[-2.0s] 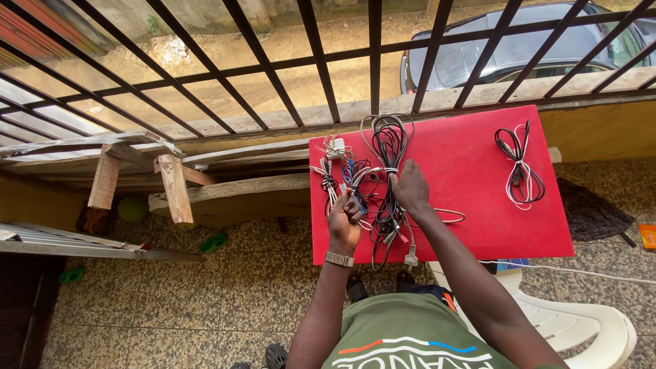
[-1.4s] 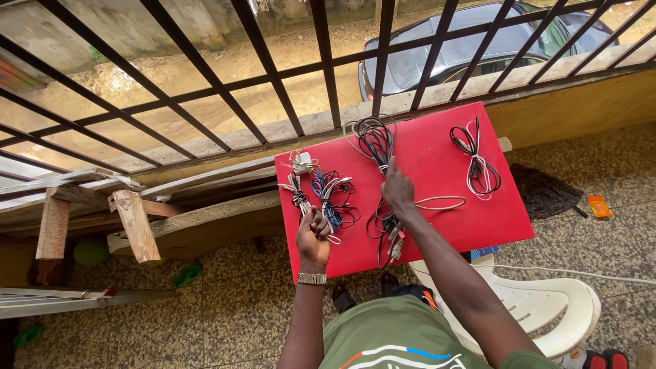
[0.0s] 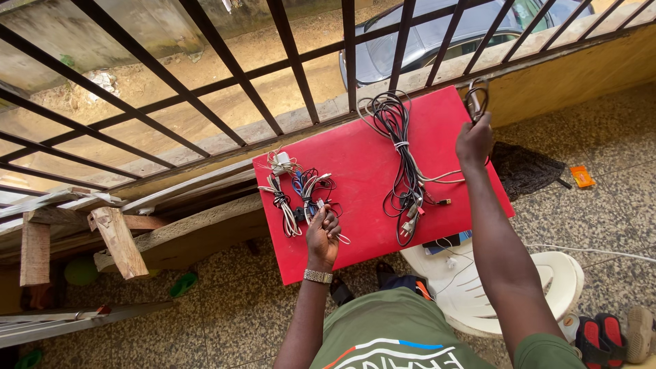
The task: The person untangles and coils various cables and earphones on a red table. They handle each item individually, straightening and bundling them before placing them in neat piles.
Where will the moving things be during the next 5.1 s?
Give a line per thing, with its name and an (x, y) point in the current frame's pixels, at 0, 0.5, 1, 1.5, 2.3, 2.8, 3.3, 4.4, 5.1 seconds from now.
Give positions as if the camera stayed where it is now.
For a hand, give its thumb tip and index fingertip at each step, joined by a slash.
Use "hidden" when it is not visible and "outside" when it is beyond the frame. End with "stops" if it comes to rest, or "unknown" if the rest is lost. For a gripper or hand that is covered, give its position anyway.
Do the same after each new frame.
large black and grey cable bundle: (406, 166) (406, 166) (406, 166) (406, 166) (406, 166) (401, 172) (401, 170) (447, 169) (585, 262)
small black and white cable coil: (478, 113) (576, 224) (481, 265) (481, 249) (472, 259) stops
short white cable: (330, 223) (342, 222) (341, 218) (345, 223) (349, 233) (321, 242) (312, 239) (323, 235) (357, 229)
left hand: (319, 210)/(327, 208) (332, 208)/(340, 208) (331, 203)/(338, 204) (336, 207)/(343, 207) (338, 219)/(346, 218) (307, 224)/(318, 222) (299, 223)/(309, 221) (310, 219)/(320, 217) (350, 209)/(358, 210)
right hand: (469, 121)/(474, 122) (590, 226)/(591, 226) (465, 264)/(475, 265) (484, 240)/(482, 237) (524, 144)/(523, 143) (388, 169)/(409, 146) (399, 166)/(407, 155) (443, 162)/(442, 154) (611, 215)/(624, 231)

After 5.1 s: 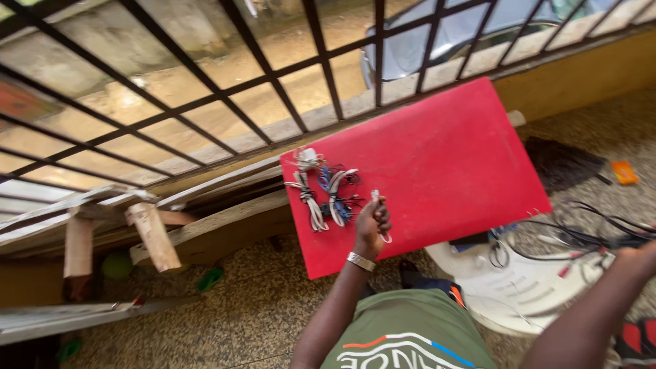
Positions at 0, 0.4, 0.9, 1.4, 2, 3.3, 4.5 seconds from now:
large black and grey cable bundle: (615, 242) (556, 233) (504, 231) (533, 226) (493, 242) stops
short white cable: (381, 217) (365, 214) (356, 221) (363, 224) (347, 227) (365, 192) (390, 219)
left hand: (373, 197)/(382, 198) (364, 194)/(371, 196) (359, 199)/(367, 200) (372, 202)/(381, 203) (349, 208)/(357, 201) (319, 205)/(328, 202) (298, 172)/(292, 147)
right hand: (643, 192)/(655, 208) (560, 219)/(565, 224) (495, 221)/(501, 222) (525, 223)/(528, 224) (600, 222)/(593, 220) (383, 171)/(379, 176) (397, 187)/(393, 192)

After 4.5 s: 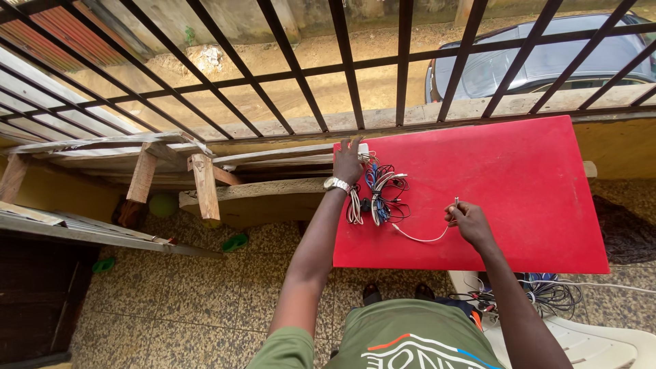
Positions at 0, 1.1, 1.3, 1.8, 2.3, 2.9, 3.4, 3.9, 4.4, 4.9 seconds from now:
short white cable: (433, 239) (452, 231) (452, 231) (452, 231) (452, 231) (452, 231) (452, 231) (452, 231) (452, 231) (424, 211)
white charger with coiled cord: (362, 154) (404, 156) (450, 192) (610, 237) (567, 294) (544, 313) (531, 310) stops
left hand: (359, 163)/(361, 139) (406, 157)/(411, 124) (449, 206)/(467, 160) (482, 228)/(503, 207) (474, 241)/(481, 236) (447, 234)/(451, 227) (442, 224)/(446, 215) (431, 228)/(434, 222) (394, 218)/(397, 214) (415, 226)/(422, 228)
right hand: (452, 207)/(447, 211) (459, 179)/(471, 177) (452, 184)/(441, 173) (621, 233)/(607, 224) (607, 289)/(590, 276) (556, 308)/(549, 304) (632, 316)/(644, 314) (541, 218)/(543, 216) (458, 207)/(464, 191) (428, 198)/(425, 195)

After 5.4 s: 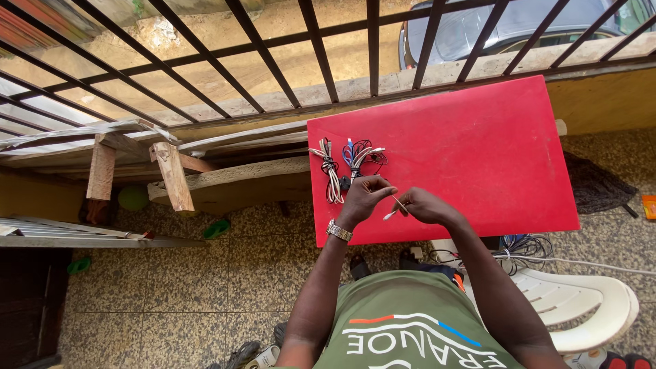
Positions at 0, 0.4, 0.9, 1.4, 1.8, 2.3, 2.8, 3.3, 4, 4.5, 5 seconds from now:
short white cable: (397, 205) (409, 176) (409, 202) (486, 189) (592, 242) (539, 262) hidden hidden hidden hidden hidden
blue, white and black cable bundle: (360, 161) (360, 161) (360, 161) (360, 161) (360, 161) (360, 161) (364, 166) (375, 167) (445, 191) (429, 203) (414, 197)
left hand: (392, 190)/(391, 192) (406, 187)/(409, 189) (405, 179)/(409, 181) (421, 196)/(422, 184) (411, 202)/(419, 201) (344, 168)/(350, 166) (369, 168)/(356, 151) (376, 169)/(362, 140) (444, 210)/(422, 172) (443, 200)/(442, 177) (414, 179)/(408, 164)
right hand: (404, 208)/(396, 215) (416, 166)/(411, 164) (416, 204)/(413, 210) (494, 182)/(490, 174) (600, 244)/(605, 238) (559, 251)/(558, 251) (574, 256)/(581, 263) (592, 219)/(594, 214) (443, 184)/(437, 192) (411, 228)/(414, 229) (411, 220)/(413, 224)

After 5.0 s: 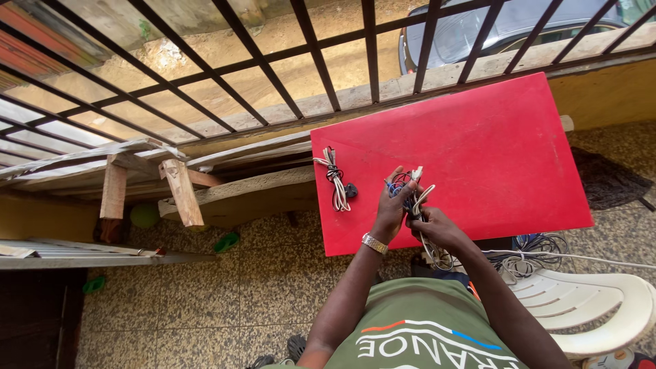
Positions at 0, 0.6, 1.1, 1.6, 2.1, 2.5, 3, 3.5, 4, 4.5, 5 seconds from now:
blue, white and black cable bundle: (412, 200) (551, 194) (611, 241) (538, 244) (533, 242) (523, 249) stops
white cable bundle with black plug: (335, 177) (335, 177) (335, 177) (344, 168) (339, 166) (371, 174) (388, 181) (402, 216) (405, 226) (406, 223) (426, 195)
left hand: (409, 182)/(403, 168) (373, 185)/(373, 180) (341, 172)/(328, 165) (358, 177)/(328, 160) (357, 175)/(328, 161) (378, 180)/(368, 168) (394, 185)/(396, 174) (397, 220)/(400, 213) (411, 238)/(413, 233) (403, 224)/(403, 215) (415, 203)/(415, 202)
right hand: (410, 223)/(412, 227) (530, 187)/(529, 189) (625, 220)/(630, 224) (528, 245)/(530, 245) (542, 265)/(546, 264) (610, 193)/(611, 192) (403, 193)/(399, 204) (399, 232)/(395, 216) (398, 217)/(401, 209) (410, 230)/(403, 206) (479, 199)/(469, 193)

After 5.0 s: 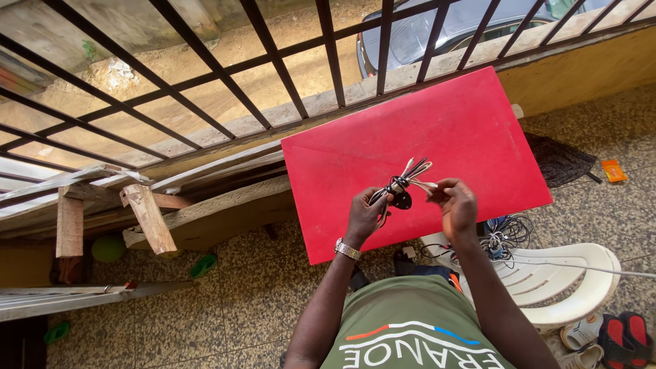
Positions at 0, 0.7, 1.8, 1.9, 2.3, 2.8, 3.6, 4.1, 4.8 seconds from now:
white cable bundle with black plug: (399, 187) (567, 197) (518, 226) (522, 226) (520, 236) (495, 236) (495, 236) hidden hidden
left hand: (390, 195)/(390, 195) (428, 232)/(435, 223) (414, 233)/(411, 224) (415, 236)/(411, 228) (417, 234)/(413, 227) (409, 219)/(402, 204) (387, 187)/(363, 161) (340, 152)/(346, 140) (330, 159)/(354, 136)
right hand: (449, 184)/(439, 180) (559, 183)/(562, 196) (524, 231)/(547, 247) (523, 232)/(554, 250) (516, 239)/(541, 251) (518, 208)/(523, 218) (383, 176)/(395, 142) (423, 141)/(417, 122) (510, 134)/(456, 114)

